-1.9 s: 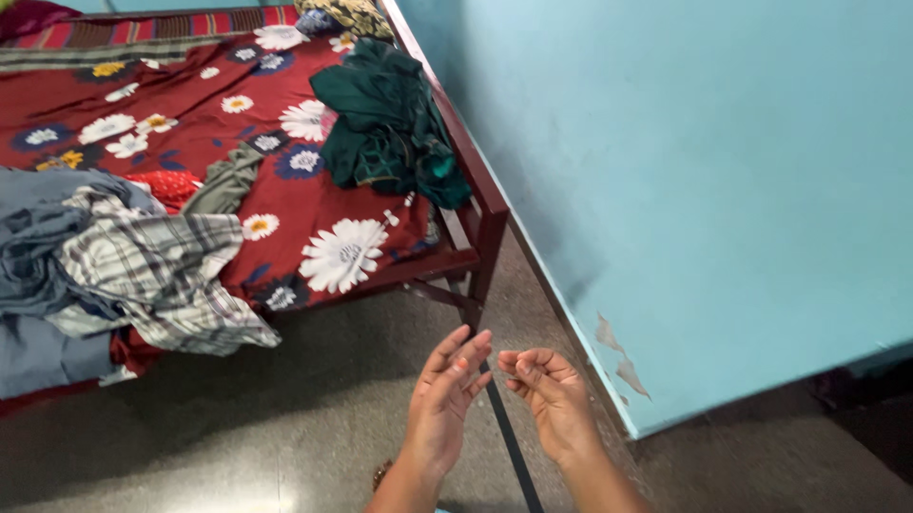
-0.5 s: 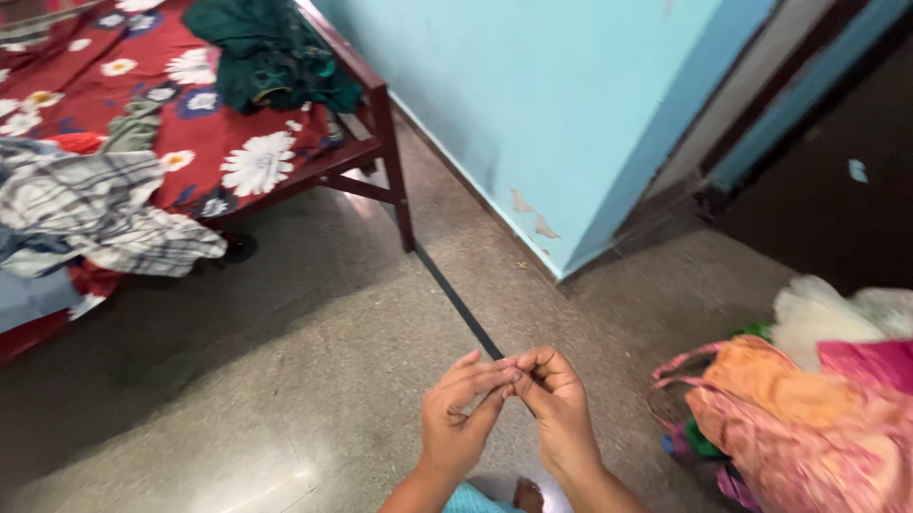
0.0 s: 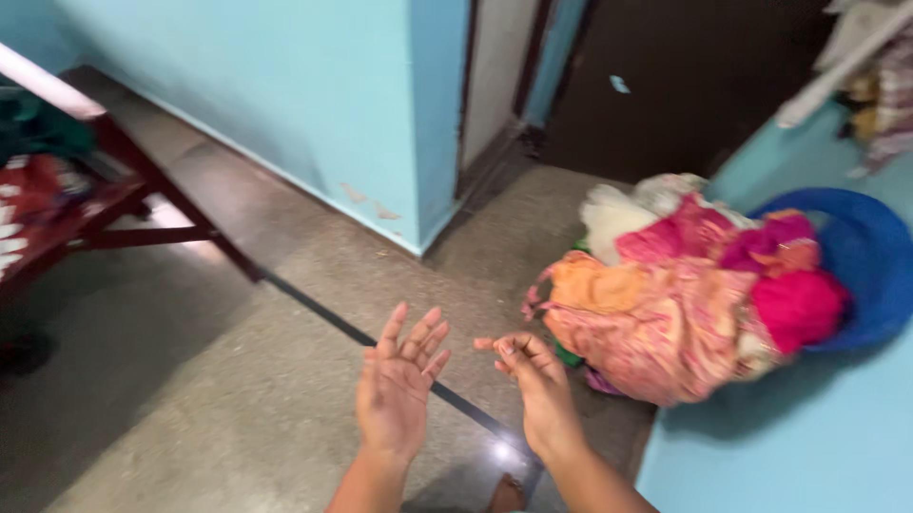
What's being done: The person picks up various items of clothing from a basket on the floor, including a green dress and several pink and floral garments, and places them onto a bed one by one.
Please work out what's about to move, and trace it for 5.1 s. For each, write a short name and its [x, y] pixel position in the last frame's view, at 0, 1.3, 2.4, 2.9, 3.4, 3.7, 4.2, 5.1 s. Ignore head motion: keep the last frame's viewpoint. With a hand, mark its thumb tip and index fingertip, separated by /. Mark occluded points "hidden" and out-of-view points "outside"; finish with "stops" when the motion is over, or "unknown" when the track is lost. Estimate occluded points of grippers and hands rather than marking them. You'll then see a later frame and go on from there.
orange and pink patterned skirt: [649, 325] [630, 319] [633, 328] [628, 299] [550, 332] [495, 372] [388, 395] [456, 370]
left hand: [369, 350]/[406, 308] [524, 246]/[551, 248] [564, 267]/[563, 263] [594, 317]/[568, 318] [523, 355]/[528, 353] [434, 369]/[437, 367] [324, 383]/[334, 390] [396, 355]/[399, 357]
right hand: [508, 346]/[500, 349] [633, 317]/[639, 312] [628, 304]/[630, 290] [637, 314]/[651, 311] [577, 375]/[568, 353] [564, 368]/[552, 351] [575, 376]/[566, 363] [564, 317]/[550, 307]

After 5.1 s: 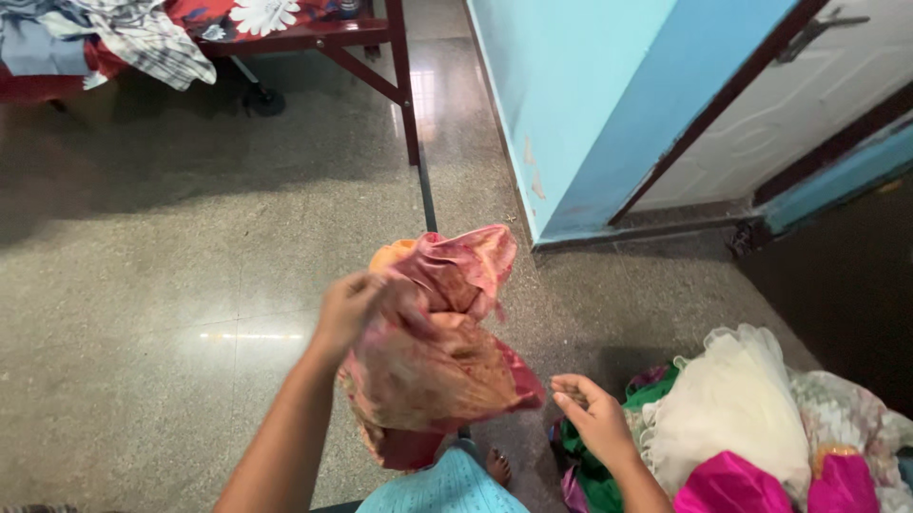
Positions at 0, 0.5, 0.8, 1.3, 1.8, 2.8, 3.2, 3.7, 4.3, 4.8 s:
orange and pink patterned skirt: [435, 342] [458, 351] [369, 320] [281, 240] [276, 185] [285, 26] outside outside outside outside
left hand: [389, 282]/[393, 287] [425, 360]/[417, 365] [341, 365]/[339, 376] [345, 368]/[345, 369] [251, 238]/[239, 224] [242, 34]/[234, 29] outside outside outside outside
right hand: [556, 395]/[555, 376] [485, 341]/[472, 324] [451, 261]/[446, 261] [312, 223]/[300, 221] [409, 157]/[401, 150] [372, 45]/[357, 35] outside outside [322, 6]/[328, 5] [426, 17]/[413, 16]

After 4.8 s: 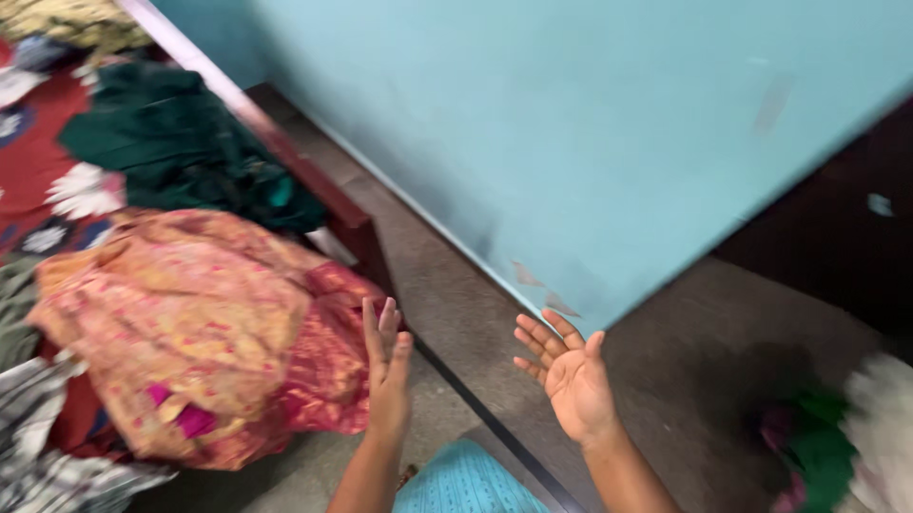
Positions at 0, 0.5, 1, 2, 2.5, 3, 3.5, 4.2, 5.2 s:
left hand: [402, 335]/[366, 299] [675, 479]/[735, 443] outside outside outside outside outside outside outside
right hand: [602, 331]/[542, 313] outside outside outside outside outside outside outside outside

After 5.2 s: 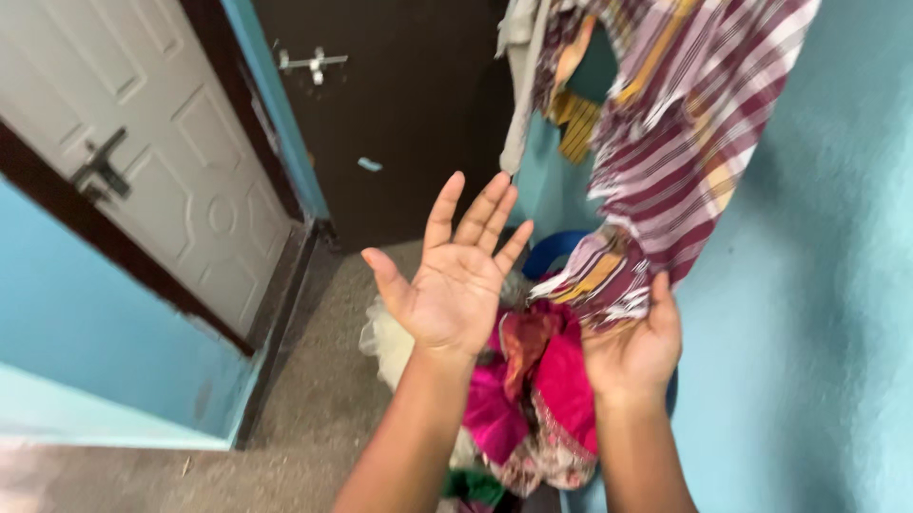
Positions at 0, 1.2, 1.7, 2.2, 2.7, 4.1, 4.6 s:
magenta blouse with gold trim: [506, 378] [521, 356] [532, 321] [600, 239] [632, 212] [395, 371] [333, 400]
maroon plaid towel: [678, 143] [558, 141] stops
floral dress with red-pink bodice: [564, 399] [564, 399] [564, 399] [564, 399] [564, 399] [549, 373] [541, 378]
left hand: [362, 253]/[462, 175] [405, 490]/[395, 468] [433, 432]/[423, 412] [458, 405]/[454, 388] [475, 380]/[459, 360] [384, 337]/[387, 334] [304, 384]/[290, 373]
right hand: [663, 274]/[627, 240] [544, 380]/[557, 321] [576, 302]/[568, 305] [644, 239]/[638, 230] [652, 202]/[656, 177] [578, 384]/[581, 364] [579, 385]/[587, 365]

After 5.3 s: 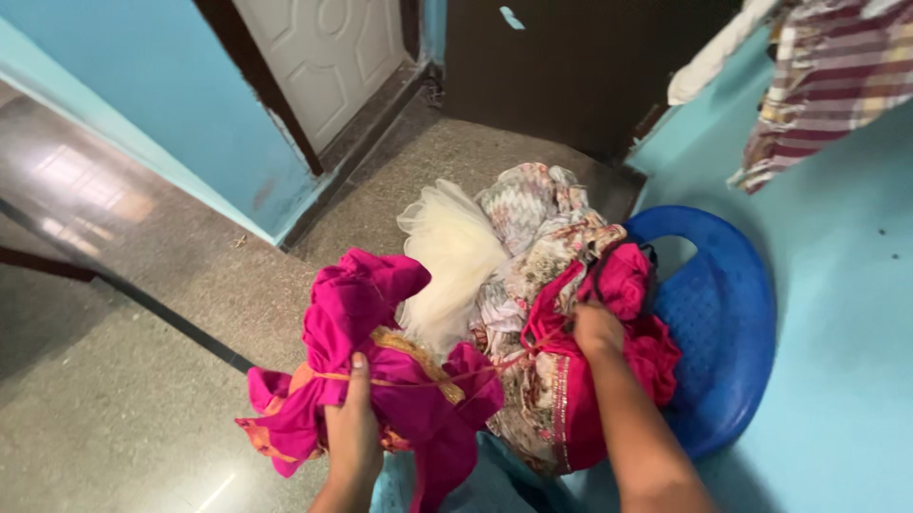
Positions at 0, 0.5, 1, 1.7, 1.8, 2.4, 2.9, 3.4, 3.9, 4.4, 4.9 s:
magenta blouse with gold trim: [378, 370] [414, 391] [342, 354] [320, 367] [324, 365] [417, 357] [240, 364] [145, 458] [134, 496] outside outside
floral dress with red-pink bodice: [571, 356] [564, 365] [564, 365] [552, 360] [552, 361] [540, 353] stops
left hand: [355, 360]/[356, 339] [387, 371]/[390, 356] [295, 355]/[294, 332] [264, 363]/[280, 346] [266, 361]/[279, 344] [363, 360]/[367, 338] [157, 408]/[184, 368] outside/[82, 470] outside/[104, 494] outside outside
right hand: [576, 311]/[572, 311] [602, 295]/[605, 315] [593, 268]/[599, 249] [555, 364]/[537, 360] [558, 366]/[545, 359] [737, 240]/[727, 241] [609, 263]/[604, 261] [512, 291]/[502, 280] [256, 468]/[224, 372] outside outside

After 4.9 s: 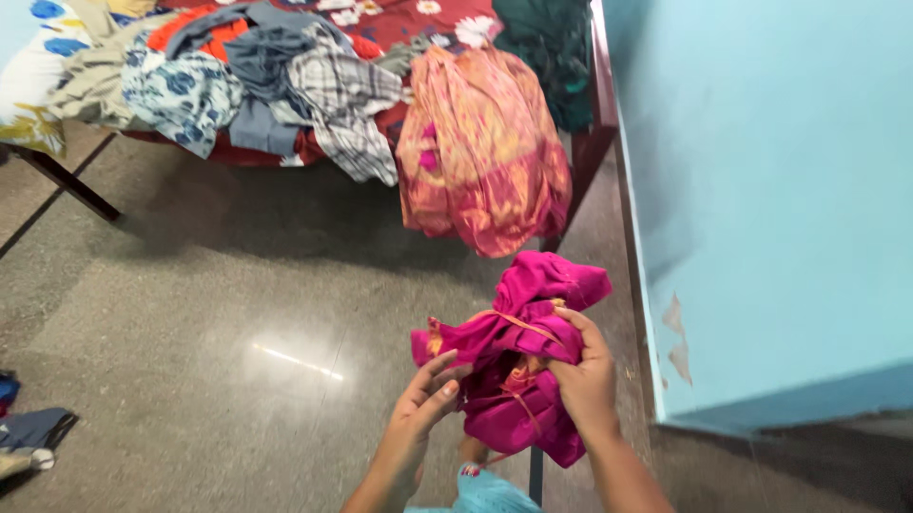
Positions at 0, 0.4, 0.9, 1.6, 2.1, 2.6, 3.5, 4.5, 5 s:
magenta blouse with gold trim: [521, 349] [510, 244] [511, 46] [470, 101] [470, 101] [470, 101] hidden hidden hidden
left hand: [451, 384]/[457, 353] [435, 287]/[434, 268] [367, 159]/[387, 150] [369, 127]/[391, 125] [419, 131]/[465, 135] [529, 226]/[594, 248] outside outside outside
right hand: [545, 354]/[554, 312] [550, 213]/[563, 184] [528, 7]/outside [503, 144]/[512, 138] [564, 174]/[532, 167] [732, 431]/[678, 347] outside outside outside

